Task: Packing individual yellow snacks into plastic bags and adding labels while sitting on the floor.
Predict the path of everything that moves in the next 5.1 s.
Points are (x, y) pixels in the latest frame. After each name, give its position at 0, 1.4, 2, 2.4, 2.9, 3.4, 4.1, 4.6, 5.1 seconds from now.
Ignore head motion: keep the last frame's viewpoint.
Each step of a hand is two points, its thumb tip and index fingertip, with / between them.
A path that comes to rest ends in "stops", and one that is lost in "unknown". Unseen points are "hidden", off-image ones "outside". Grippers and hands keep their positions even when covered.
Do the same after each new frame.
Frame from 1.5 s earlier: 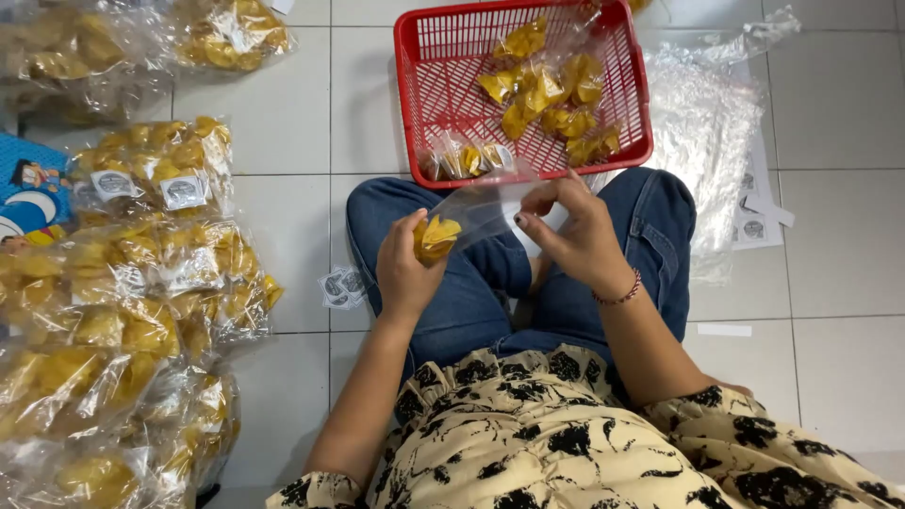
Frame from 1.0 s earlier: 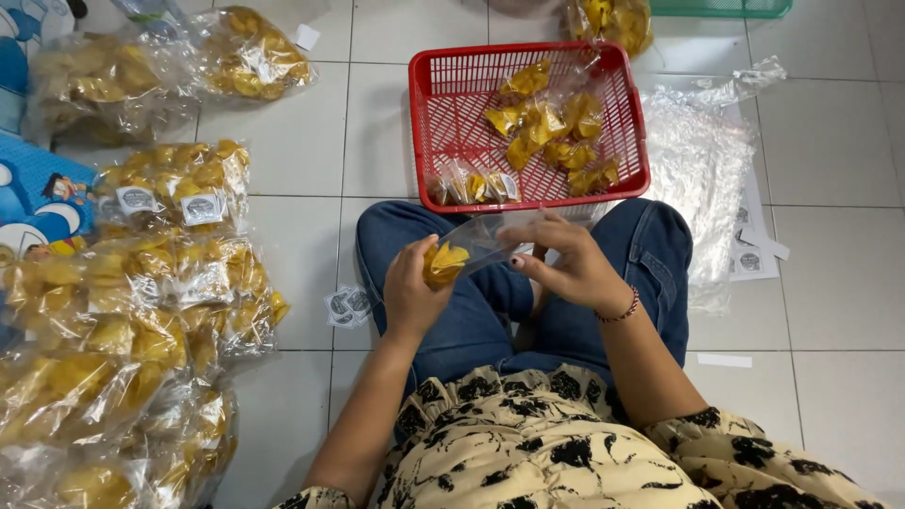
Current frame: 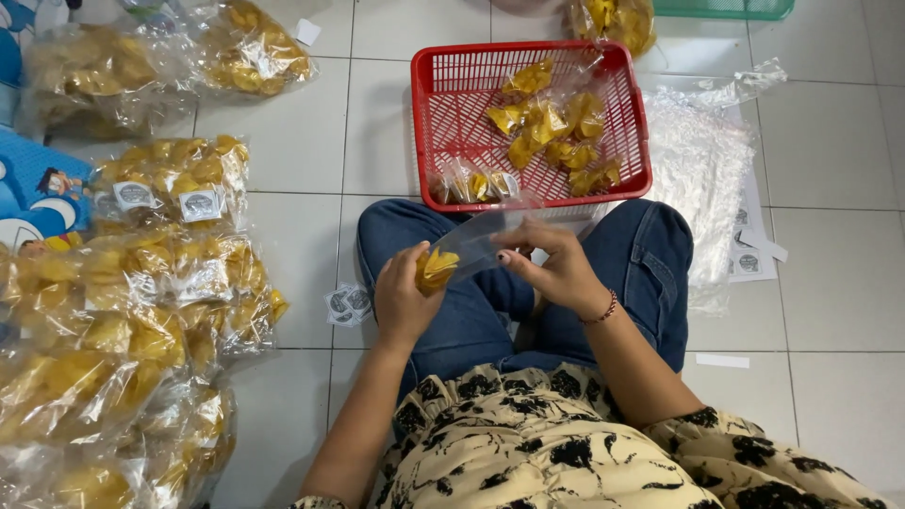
clear bag of yellow snacks: (452, 259) (449, 269) (424, 247) (451, 263) (499, 228) (496, 243) (469, 258) (467, 260) (454, 250)
white label with round logo: hidden hidden hidden hidden hidden hidden (400, 231) (453, 241) (458, 226)
left hand: (442, 274)/(428, 242) (439, 280)/(427, 251) (425, 265)/(400, 237) (463, 285)/(440, 245) (344, 293)/(336, 281) (347, 303)/(342, 299) (406, 247)/(402, 257) (416, 245)/(419, 227) (469, 273)/(434, 228)
right hand: (496, 252)/(493, 240) (525, 256)/(496, 244) (583, 188)/(564, 160) (445, 284)/(445, 247) (501, 238)/(502, 211) (491, 252)/(491, 225) (471, 255)/(455, 243) (464, 261)/(456, 253) (449, 281)/(450, 252)

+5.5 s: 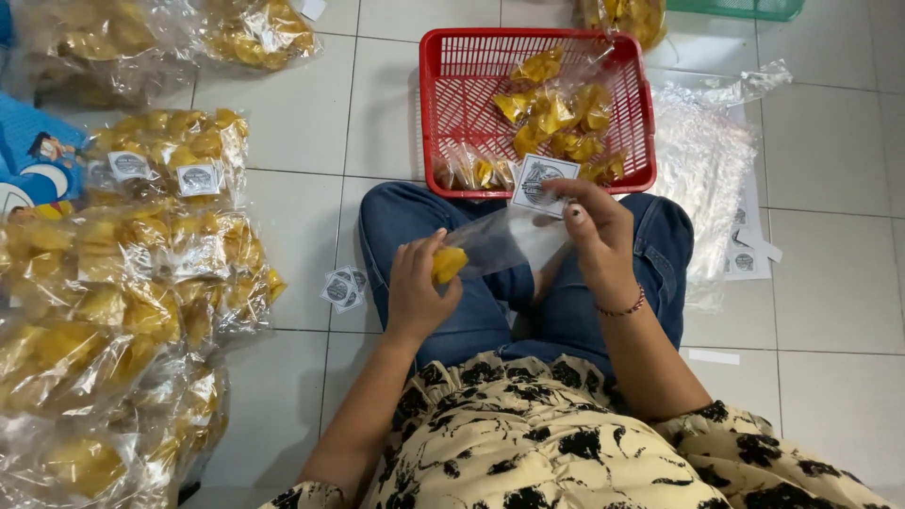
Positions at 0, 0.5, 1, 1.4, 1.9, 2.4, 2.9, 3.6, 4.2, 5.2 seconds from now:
clear bag of yellow snacks: (470, 254) (456, 251) (461, 252) (449, 254) (440, 238) (447, 227) (448, 228) (449, 231) (456, 240) (453, 242)
white label with round logo: (544, 184) (569, 182) (531, 213) (489, 245) (482, 234) (496, 218) (498, 222) (494, 230) stops
left hand: (455, 275)/(444, 229) (443, 274)/(429, 226) (446, 275)/(436, 227) (431, 274)/(422, 226) (432, 249)/(377, 205) (430, 245)/(410, 209) (429, 245)/(403, 206) (439, 249)/(401, 206) (445, 246)/(410, 206) (442, 240)/(409, 202)
right hand: (569, 208)/(543, 184) (587, 186)/(600, 137) (552, 204)/(567, 200) (560, 233)/(509, 232) (502, 240)/(497, 223) (523, 226)/(517, 204) (519, 226)/(518, 218) (514, 233)/(512, 226) (524, 245)/(514, 225) (514, 229)/(510, 214)

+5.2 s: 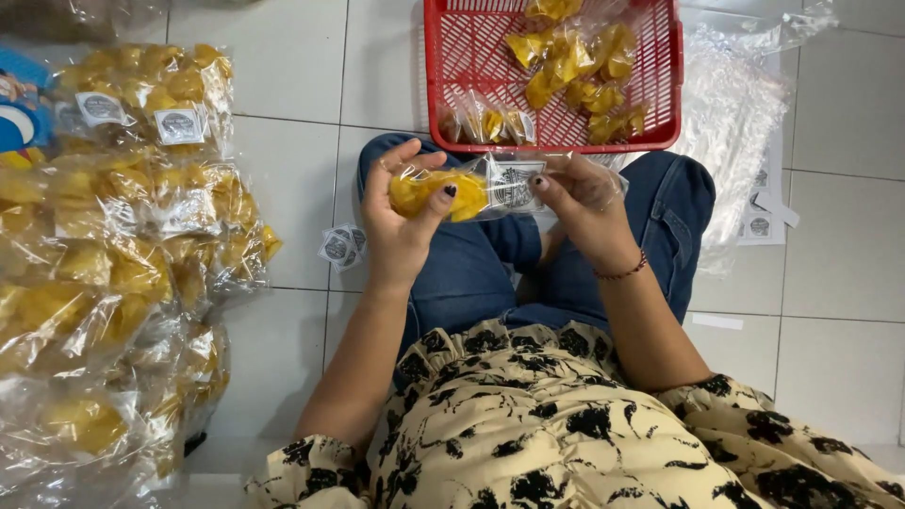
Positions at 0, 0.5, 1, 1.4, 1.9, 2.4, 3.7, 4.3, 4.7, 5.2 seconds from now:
clear bag of yellow snacks: (464, 192) (465, 194) (461, 190) (461, 194) (473, 199) (473, 200) (480, 192) (475, 197) (472, 198) (493, 214)
white label with round logo: (513, 184) (516, 187) (507, 187) (498, 189) (515, 192) (516, 197) (518, 185) (506, 192) (488, 203) (463, 210)
left hand: (453, 190)/(415, 144) (468, 201)/(420, 149) (462, 203)/(428, 152) (461, 207)/(430, 157) (457, 203)/(437, 157) (469, 217)/(444, 160) (443, 189)/(451, 142) (451, 196)/(452, 149) (438, 189)/(443, 147) (427, 184)/(455, 159)
right hand: (533, 179)/(529, 161) (544, 182)/(540, 174) (525, 185)/(525, 178) (520, 182)/(516, 168) (541, 182)/(537, 175) (523, 222)/(537, 200) (554, 183)/(551, 169) (543, 195)/(549, 171) (551, 205)/(552, 181) (647, 210)/(648, 171)

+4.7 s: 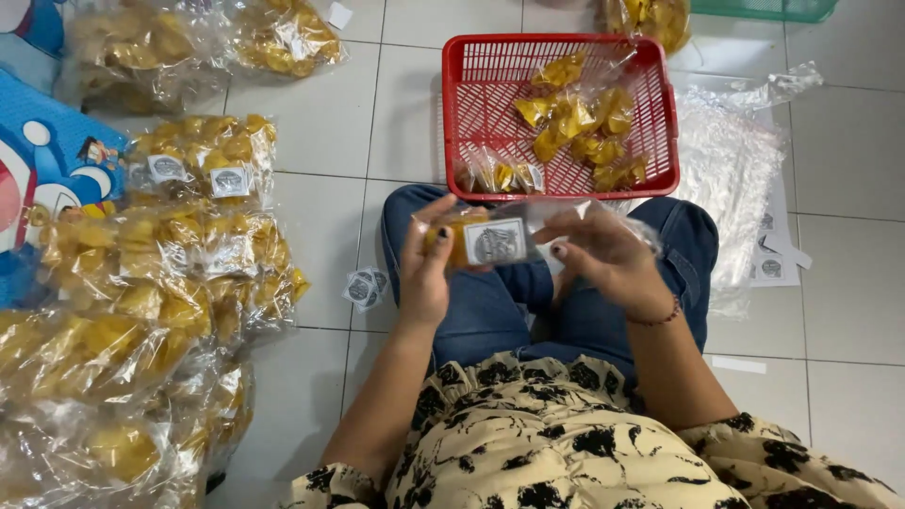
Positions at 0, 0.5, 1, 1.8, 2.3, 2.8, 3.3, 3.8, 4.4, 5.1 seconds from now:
clear bag of yellow snacks: (481, 238) (503, 252) (539, 261) (519, 282) (514, 262) (520, 266) (523, 262) (576, 136) (544, 160) (558, 143)
clear bag of yellow snacks: (618, 174) (618, 174) (618, 174) (618, 174) (618, 174) (618, 174) (618, 174) (618, 174) (618, 174) (613, 147)
white label with round logo: (495, 242) (473, 248) hidden hidden hidden hidden hidden hidden hidden hidden
left hand: (450, 230)/(455, 195) (442, 227)/(466, 206) (486, 244)/(503, 220) (482, 235)/(495, 233) (480, 275)/(461, 191) (495, 283)/(496, 250) (486, 272)/(498, 244) (463, 236)/(465, 220) (468, 232)/(470, 216) (470, 233)/(470, 218)
right hand: (551, 242)/(551, 222) (636, 245)/(634, 211) (555, 247)/(552, 244) (548, 231)/(541, 229) (534, 232)/(525, 216) (555, 264)/(532, 239) (531, 278)/(524, 253) (578, 150)/(585, 132) (558, 167)/(552, 173) (607, 131)/(613, 122)

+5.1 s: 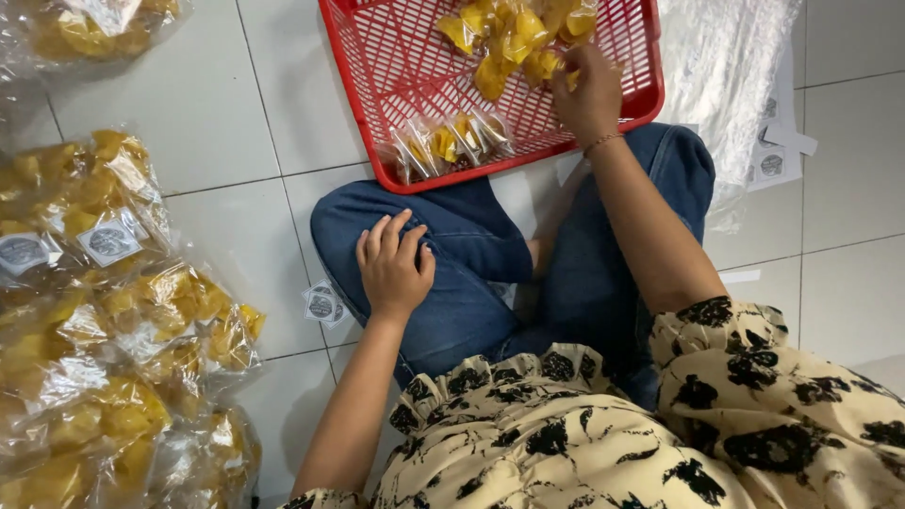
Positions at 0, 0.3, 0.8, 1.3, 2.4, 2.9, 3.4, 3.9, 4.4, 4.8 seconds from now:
clear bag of yellow snacks: (571, 85) (591, 96) (591, 88) (652, 61) (490, 213) (457, 223) (446, 229) (476, 242) (522, 246) (566, 261)
red plastic basket: (491, 78) (491, 78) (494, 60) (499, 44) (515, 73) (515, 73) (515, 73) (515, 73) (515, 73) (494, 13)
left hand: (425, 247)/(421, 229) (442, 246)/(447, 222) (482, 224)/(472, 175) (481, 225)/(475, 173) (508, 237)/(487, 196) (473, 236)/(447, 205) (464, 240)/(440, 206) (495, 255)/(467, 221) (534, 269)/(516, 239) (575, 283)/(567, 244)
right hand: (560, 73)/(566, 61) (656, 66)/(679, 56) (667, 54)/(668, 63) (724, 38)/(709, 38) (731, 265)/(731, 261) (695, 317)/(688, 309) (695, 318)/(681, 308) (685, 183)/(649, 179) (878, 34)/(814, 30) (523, 143)/(526, 101)

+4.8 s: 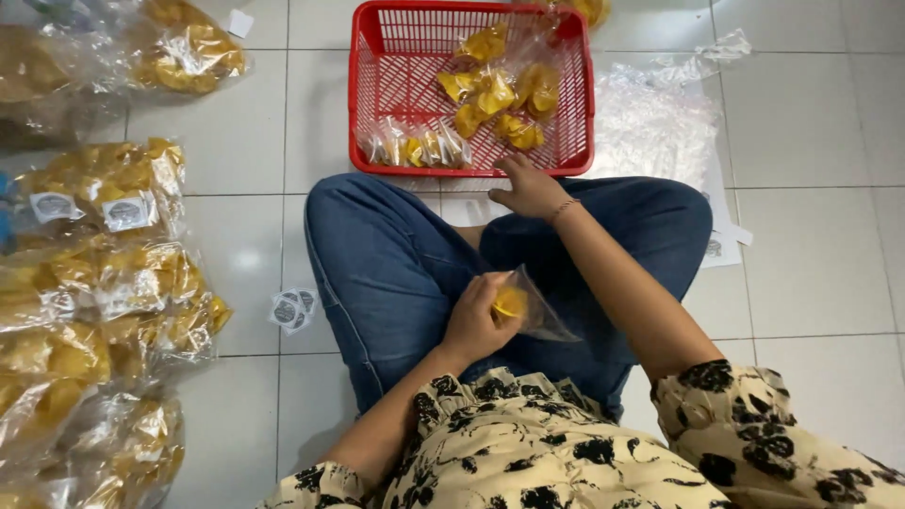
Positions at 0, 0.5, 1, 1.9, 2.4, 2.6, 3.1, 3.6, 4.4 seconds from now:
clear bag of yellow snacks: (518, 304) (506, 299) (495, 282) (493, 303) (487, 301) (473, 294) (531, 296) (504, 302) (497, 316)
white label with round logo: hidden hidden hidden hidden hidden hidden (287, 316) (288, 312) (490, 290)
red plastic basket: (471, 89) (478, 105) (477, 138) stops
left hand: (519, 315)/(513, 277) (507, 313)/(500, 279) (489, 292)/(479, 247) (492, 309)/(482, 267) (455, 318)/(432, 269) (381, 301)/(358, 284) (300, 328)/(272, 318) (286, 326)/(281, 320) (484, 305)/(485, 298)
right hand: (490, 197)/(496, 165) (497, 202)/(503, 186) (585, 346)/(579, 263) (556, 306)/(533, 277) (595, 309)/(584, 271) (621, 293)/(610, 255) (632, 289)/(612, 248) (587, 287)/(562, 260) (541, 297)/(526, 263)

